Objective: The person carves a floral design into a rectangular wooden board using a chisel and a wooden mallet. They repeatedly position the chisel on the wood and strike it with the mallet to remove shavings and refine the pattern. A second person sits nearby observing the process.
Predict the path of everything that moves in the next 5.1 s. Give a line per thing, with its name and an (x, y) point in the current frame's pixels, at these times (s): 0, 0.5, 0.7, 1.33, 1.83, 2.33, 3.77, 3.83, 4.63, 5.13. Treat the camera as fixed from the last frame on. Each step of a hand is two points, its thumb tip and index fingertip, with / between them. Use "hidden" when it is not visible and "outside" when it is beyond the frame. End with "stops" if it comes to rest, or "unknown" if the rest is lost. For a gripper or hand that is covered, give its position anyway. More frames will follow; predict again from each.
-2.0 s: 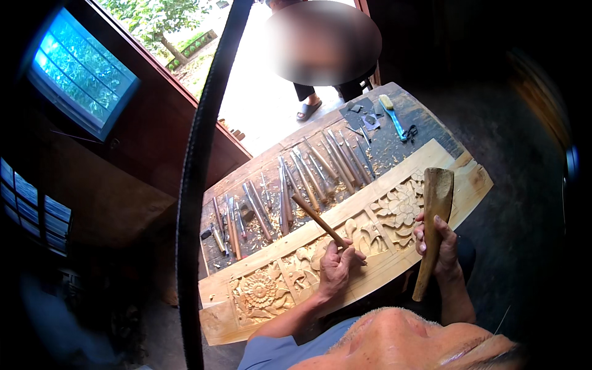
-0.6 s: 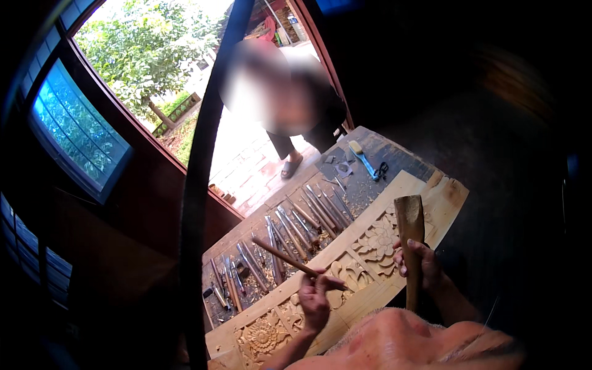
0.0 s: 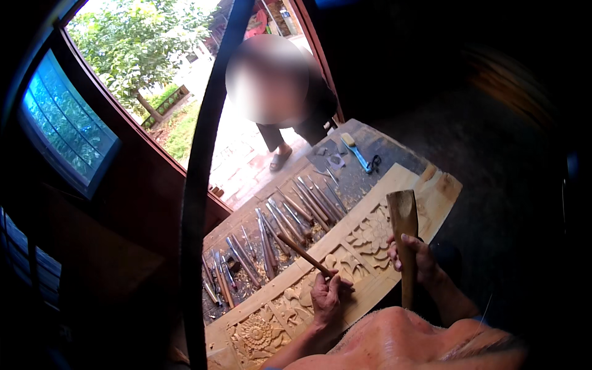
wooden mallet: (406, 242) (406, 243) (408, 244) (405, 214) (397, 221) hidden (397, 222) stops
wooden-handled chisel: (306, 257) (308, 255) (311, 252) (313, 255) (316, 254) stops
right hand: (404, 234)/(391, 242) (405, 234)/(391, 242) (406, 233)/(392, 242) (403, 204)/(389, 208) (392, 209)/(380, 217) unknown

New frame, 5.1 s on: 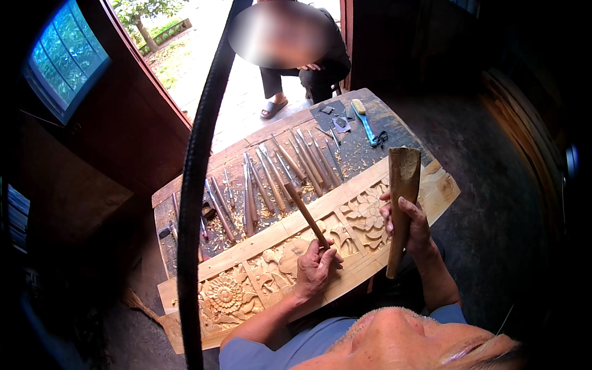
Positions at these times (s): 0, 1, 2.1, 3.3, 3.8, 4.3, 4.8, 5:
wooden mallet: (401, 206) (394, 209) (387, 202) (334, 206) (317, 218) (257, 234) (244, 229) (241, 233)
left hand: (333, 249)/(332, 244) (331, 249)/(330, 243) (332, 249)/(333, 244) (326, 248)/(327, 243) (326, 248)/(328, 244) (330, 253)/(333, 258) stops
right hand: (402, 195)/(384, 197) (392, 201)/(377, 202) (380, 228)/(380, 216) (327, 223)/(327, 214) (310, 239)/(306, 223) (253, 269)/(240, 240) (237, 256)/(229, 233) (235, 261)/(226, 239)

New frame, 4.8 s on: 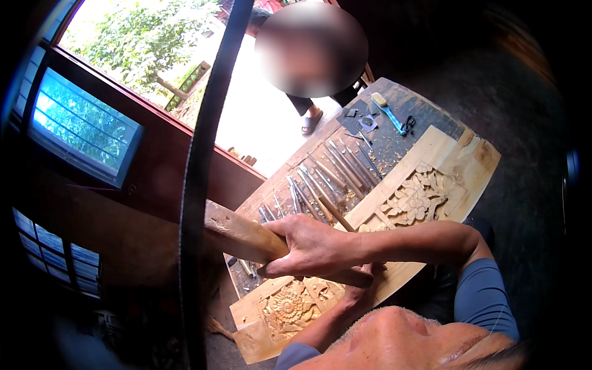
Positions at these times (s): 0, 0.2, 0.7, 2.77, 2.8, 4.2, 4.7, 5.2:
wooden mallet: (273, 248) (272, 252) (235, 268) (381, 235) (380, 234) (470, 191) stops
wooden-handled chisel: (339, 217) (341, 218) (341, 219) (335, 206) (335, 205) (351, 223) (349, 222) (230, 233)
left hand: (375, 255)/(380, 257) (376, 255)/(380, 256) (374, 254)/(377, 254) (375, 248)/(375, 239) (375, 248)/(376, 239) (378, 251)/(376, 239) (376, 248)/(375, 237) (246, 230)/(247, 230)
right hand: (267, 271)/(264, 253) (267, 274)/(263, 258) (233, 287)/(231, 272) (381, 252)/(376, 245) (380, 253)/(377, 246) (471, 179)/(456, 175) (472, 175)/(454, 170) (473, 174)/(456, 169)

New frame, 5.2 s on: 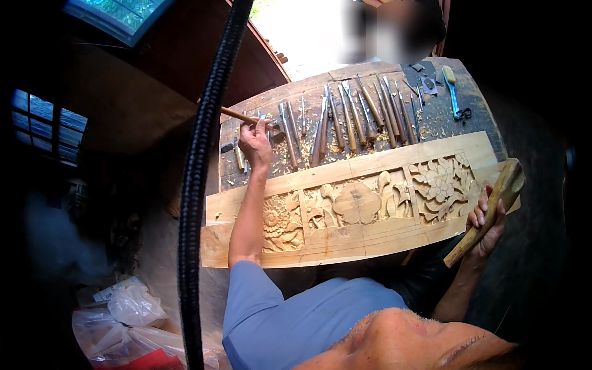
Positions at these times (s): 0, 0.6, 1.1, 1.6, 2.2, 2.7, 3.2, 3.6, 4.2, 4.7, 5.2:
wooden mallet: (488, 211) (489, 214) (485, 211) (484, 213) (484, 213) (485, 212) (485, 213) (486, 212) (484, 214) (464, 207) (473, 207)
wooden-handled chisel: (240, 117) (246, 115) (251, 101) (337, 158) (345, 158) (344, 154) (347, 155) (348, 156) (348, 154) (342, 158) (365, 140)
left hand: (260, 120)/(260, 120) (267, 122)/(266, 122) (292, 102)/(293, 100) (368, 188)/(369, 183) (371, 189)/(371, 184) (370, 187)/(370, 181) (372, 188)/(372, 183) (372, 188)/(371, 183) (372, 187)/(373, 182) (367, 190)/(365, 182) (393, 163)/(390, 154)
right hand: (500, 201)/(488, 185) (502, 205)/(490, 187) (496, 198)/(483, 187) (495, 199)/(482, 189) (494, 199)/(481, 188) (494, 199)/(482, 188) (495, 199)/(482, 188) (495, 199)/(482, 189) (494, 199)/(482, 188) (452, 223)/(453, 200) (456, 222)/(455, 197)

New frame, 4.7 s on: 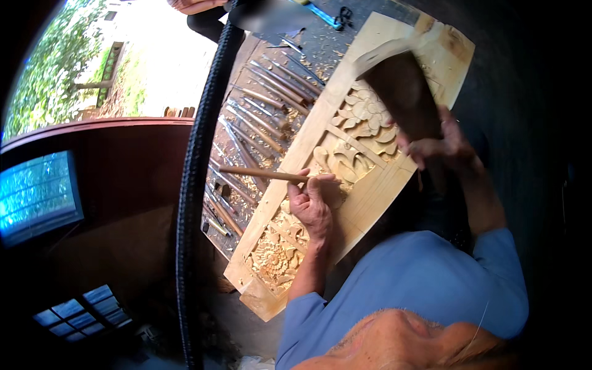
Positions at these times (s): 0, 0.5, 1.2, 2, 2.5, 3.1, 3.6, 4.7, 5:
wooden mallet: (413, 113) (421, 108) (431, 102) (428, 103) (426, 105) (423, 107) (424, 108) (419, 107) (418, 108)
wooden-handled chisel: (270, 175) (266, 149) (275, 152) (286, 134) (323, 105) (329, 100) stops
left hand: (313, 180)/(308, 172) (308, 141)/(300, 135) (320, 141)/(313, 134) (330, 135)/(320, 131) (336, 131)/(333, 123) (340, 129)/(332, 119) stops
right hand: (413, 142)/(397, 115) (414, 143)/(396, 112) (425, 131)/(403, 106) (424, 132)/(401, 107) (422, 120)/(398, 101) (417, 112)/(397, 101) (418, 110)/(395, 100) (417, 113)/(393, 98) (417, 118)/(394, 103)

